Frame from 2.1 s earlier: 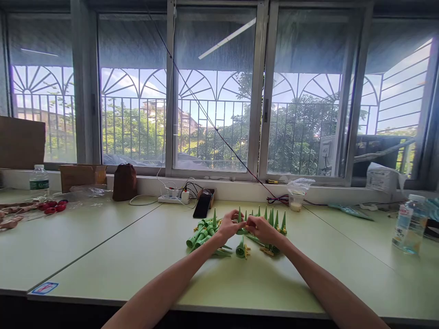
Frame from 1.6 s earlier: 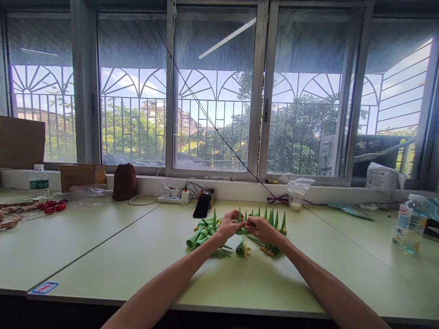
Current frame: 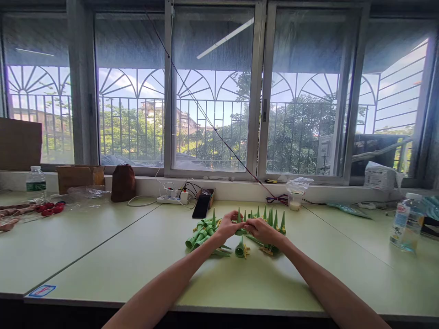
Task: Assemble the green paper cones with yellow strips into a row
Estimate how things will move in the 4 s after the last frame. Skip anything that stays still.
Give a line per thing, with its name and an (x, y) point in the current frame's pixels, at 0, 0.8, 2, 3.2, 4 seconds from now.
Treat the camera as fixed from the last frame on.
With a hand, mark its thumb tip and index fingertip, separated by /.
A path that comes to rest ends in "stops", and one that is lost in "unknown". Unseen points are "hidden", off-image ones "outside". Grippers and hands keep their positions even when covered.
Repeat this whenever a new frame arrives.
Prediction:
green paper cone with yellow strip: (239, 218) (234, 226) (241, 219) hidden hidden
green paper cone: (257, 241) (257, 241) (257, 241) (263, 241) (250, 217)
left hand: (248, 223)/(243, 220) (240, 217)/(238, 219) (236, 224)/(239, 215) (242, 219)/(245, 219) (251, 226)/(249, 223)
right hand: (245, 226)/(250, 234) (255, 208)/(257, 216) (262, 204)/(263, 211) (257, 235)/(258, 238) (251, 213)/(250, 201)

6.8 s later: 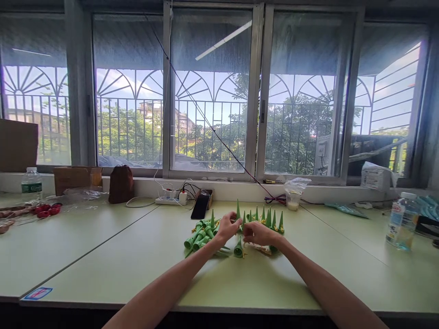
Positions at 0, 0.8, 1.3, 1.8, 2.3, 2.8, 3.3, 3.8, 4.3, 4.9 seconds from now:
yellow paper strip: (244, 241) (248, 221) stops
right hand: (246, 242)/(247, 240) (248, 213)/(247, 218) (248, 214)/(247, 218) (247, 215)/(248, 221) stops

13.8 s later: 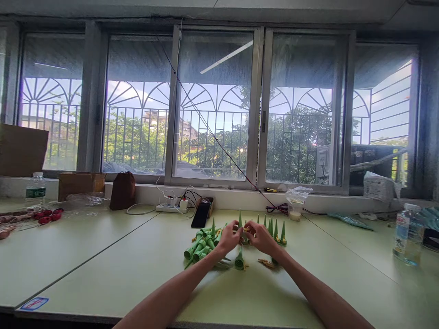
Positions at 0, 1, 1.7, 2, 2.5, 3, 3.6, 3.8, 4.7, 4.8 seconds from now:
right hand: (246, 233)/(245, 232) (246, 230)/(248, 236) (247, 229)/(251, 237) (247, 230)/(252, 238) (246, 230)/(251, 239) (245, 230)/(249, 239) stops

